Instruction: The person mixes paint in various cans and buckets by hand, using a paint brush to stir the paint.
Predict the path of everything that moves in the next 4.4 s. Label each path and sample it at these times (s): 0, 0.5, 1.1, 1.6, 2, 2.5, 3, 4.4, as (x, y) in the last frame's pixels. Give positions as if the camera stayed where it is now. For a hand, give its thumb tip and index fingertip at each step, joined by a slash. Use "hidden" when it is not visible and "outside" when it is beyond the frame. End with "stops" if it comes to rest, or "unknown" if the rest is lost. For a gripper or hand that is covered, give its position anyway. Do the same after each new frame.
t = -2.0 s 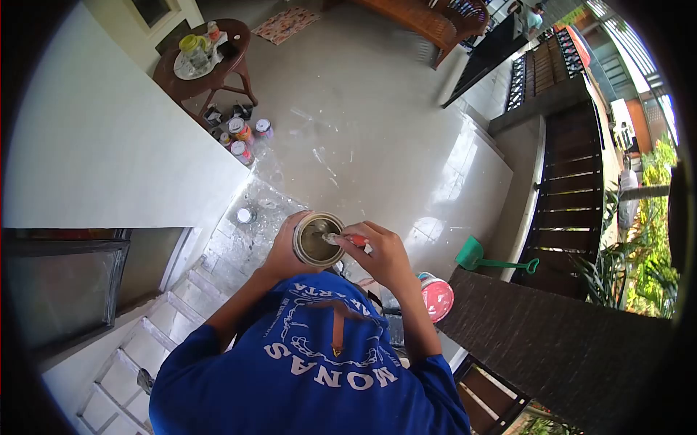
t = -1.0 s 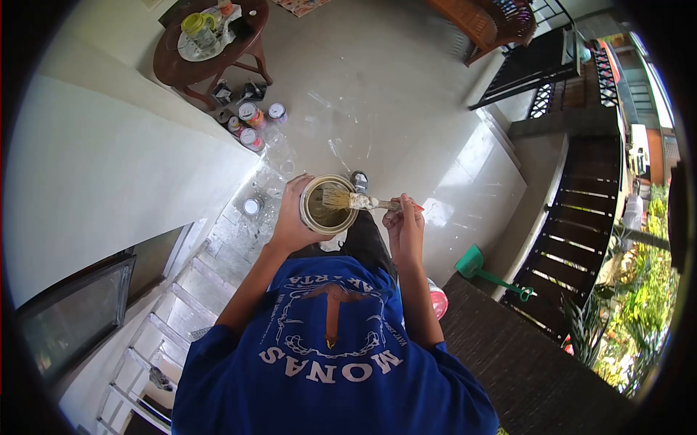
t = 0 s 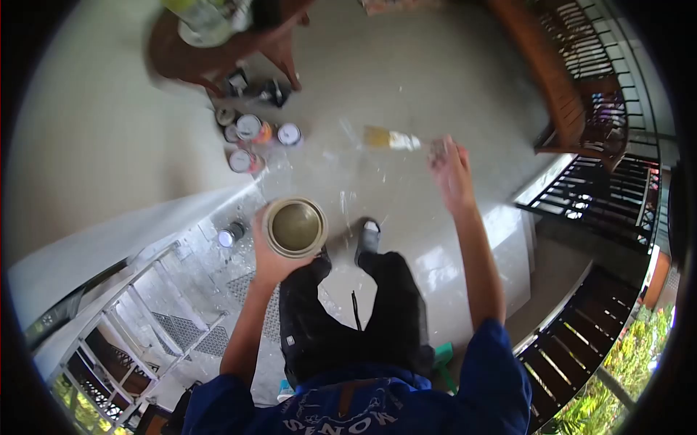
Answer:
open metal paint can: (295, 227) (279, 200) (249, 228) (245, 233) (238, 234) (235, 236) (231, 237) (217, 242)
red-handled paint brush: (408, 141) (359, 139) (359, 144) (354, 128) (378, 148) (378, 153) (382, 142) (394, 160)
left hand: (315, 253)/(281, 210) (293, 217)/(271, 197) (283, 230)/(260, 218) (280, 236)/(257, 224) (277, 238)/(255, 227) (273, 242)/(251, 233) (268, 249)/(245, 243) (255, 266)/(233, 265)
right hand: (447, 141)/(435, 145) (360, 136)/(360, 135) (361, 146)/(362, 144) (356, 131)/(356, 127) (379, 147)/(381, 145) (379, 148)/(381, 148) (384, 142)/(385, 141) (394, 155)/(397, 154)

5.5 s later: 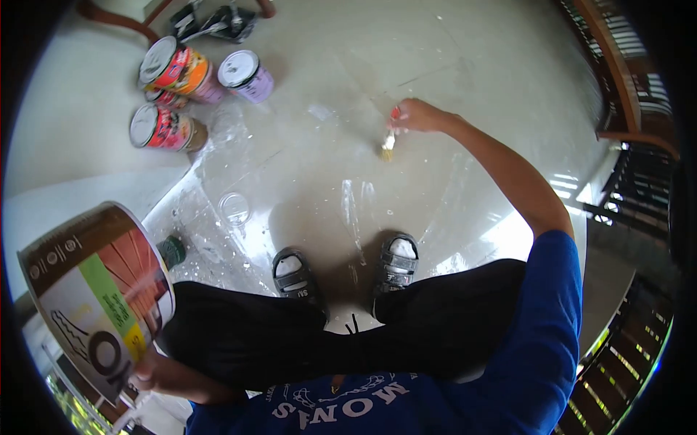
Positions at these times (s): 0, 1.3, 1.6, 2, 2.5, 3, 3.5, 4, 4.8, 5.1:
open metal paint can: (98, 296) (260, 187) (267, 195) (274, 198) (275, 205) (277, 213) (280, 211) (260, 208) (251, 201) (255, 204)
red-handled paint brush: (391, 136) (271, 209) (282, 186) (291, 224) (285, 216) (278, 225) (293, 221) (294, 244) (274, 249) (279, 242)
left hand: (138, 324)/(106, 312) (275, 205)/(232, 163) (281, 213)/(238, 170) (287, 218)/(246, 173) (292, 226)/(251, 178) (295, 232)/(256, 185) (293, 230)/(255, 180) (277, 225)/(222, 176) (270, 220)/(205, 158) (268, 215)/(207, 161)
right hand: (390, 121)/(391, 121) (288, 225)/(267, 208) (293, 202)/(277, 178) (306, 238)/(293, 224) (309, 224)/(281, 213) (311, 232)/(297, 227) (311, 235)/(309, 224) (305, 244)/(278, 235) (313, 269)/(273, 253) (316, 270)/(277, 249)

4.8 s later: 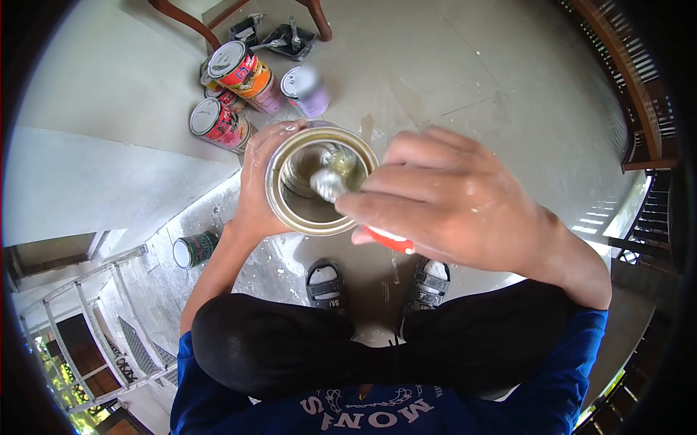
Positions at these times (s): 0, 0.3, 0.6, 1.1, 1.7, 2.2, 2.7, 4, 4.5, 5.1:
red-handled paint brush: (351, 204) (355, 200) (361, 197) (352, 208) (363, 186) (357, 189) (355, 184) (356, 193) (354, 179) (359, 203)
left hand: (332, 204)/(295, 129) (331, 198)/(297, 130) (332, 202)/(300, 132) (333, 202)/(304, 137) (335, 204)/(307, 142) (334, 206)/(295, 133) (338, 232)/(313, 139) (334, 209)/(311, 132) (333, 213)/(316, 139) (334, 231)/(328, 155)
right hand: (379, 231)/(353, 203) (380, 234)/(356, 201) (379, 228)/(365, 190) (369, 229)/(376, 213) (377, 212)/(365, 183) (372, 208)/(369, 186) (373, 209)/(353, 180) (378, 217)/(371, 196) (372, 199)/(368, 181) (379, 219)/(362, 198)

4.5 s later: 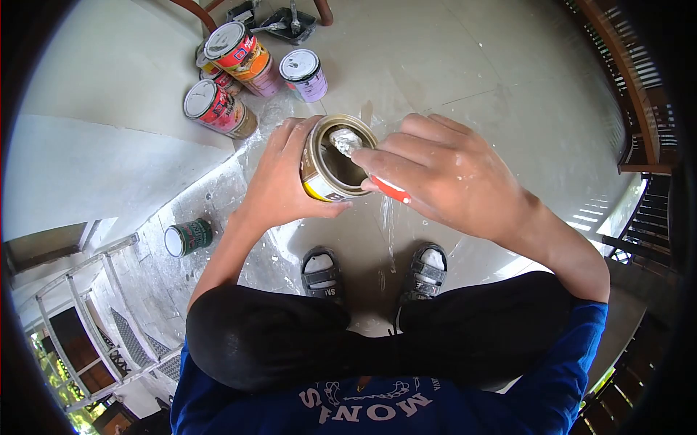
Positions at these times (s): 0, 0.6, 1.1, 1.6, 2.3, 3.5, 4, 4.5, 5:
open metal paint can: (338, 158) (338, 170) (338, 169) (326, 159) (326, 161) (317, 140) hidden hidden hidden
red-handled paint brush: (365, 163) (369, 189) (365, 179) (357, 179) (368, 178) (348, 168) hidden hidden hidden
left hand: (337, 199)/(321, 121) (338, 218)/(332, 138) (341, 199)/(325, 125) (337, 182)/(295, 125) (336, 179)/(304, 133) (333, 168)/(283, 100) unknown
right hand: (383, 184)/(380, 166) (390, 206)/(372, 183) (374, 191)/(386, 182) (381, 204)/(381, 193) (385, 192)/(392, 182) (360, 191)/(358, 170) unknown

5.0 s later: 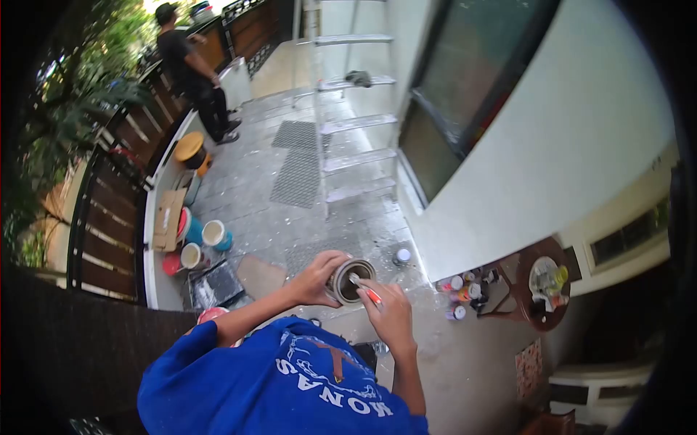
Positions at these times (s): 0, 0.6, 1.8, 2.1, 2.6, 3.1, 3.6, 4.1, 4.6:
open metal paint can: (352, 281) (269, 186) (253, 62) (254, 45) (251, 33) (260, 26) (262, 22) (259, 28) (254, 32)
red-handled paint brush: (365, 289) (281, 195) (256, 64) (258, 46) (253, 34) (262, 27) (264, 23) (262, 28) (257, 31)
left hand: (339, 305)/(348, 258) (277, 207)/(258, 172) (255, 67)/(250, 58) (256, 48)/(251, 42) (253, 35)/(249, 30) (260, 28)/(258, 23) (264, 23)/(260, 21) (262, 29)/(257, 27) (258, 32)/(251, 32)
right hand: (362, 294)/(363, 283) (291, 129)/(306, 98) outside unknown

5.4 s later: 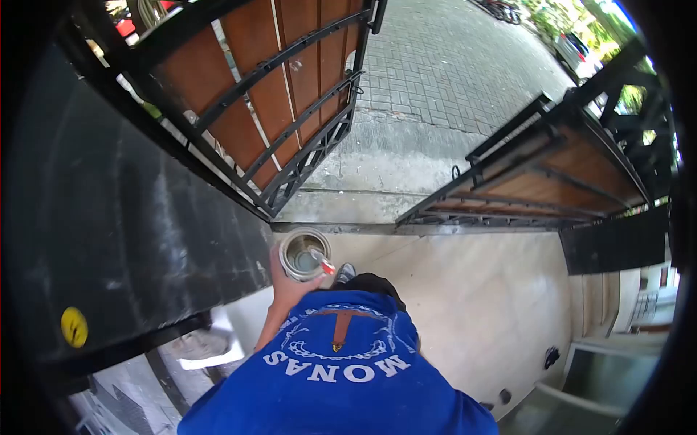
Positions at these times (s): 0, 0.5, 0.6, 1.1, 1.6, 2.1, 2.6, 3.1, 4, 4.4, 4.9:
open metal paint can: (305, 254) (374, 92) (390, 73) (403, 46) (380, 21) (348, 8) (311, 5) (278, 9) (218, 90) (216, 115) (216, 122)
red-handled paint brush: (322, 262) (383, 100) (398, 80) (410, 50) (388, 9) outside outside (278, 0) (224, 52) (215, 62) (212, 66)
left hand: (320, 274)/(288, 243) (387, 106)/(361, 83) (401, 86)/(381, 65) (411, 53)/(396, 40) (388, 27)/(372, 17) (354, 13)/(341, 5) (317, 8)/(305, 2) (284, 10)/(271, 8) (224, 88)/(212, 93) (221, 112)/(211, 119) (220, 117)/(215, 129)
right hand: (402, 325)/(402, 328) (405, 77)/(406, 80) (415, 108)/(416, 112) (424, 50)/(421, 40) (391, 10)/(390, 8) (356, 1)/outside outside outside (226, 44)/(225, 47) (216, 53)/(216, 57) (213, 57)/(212, 60)

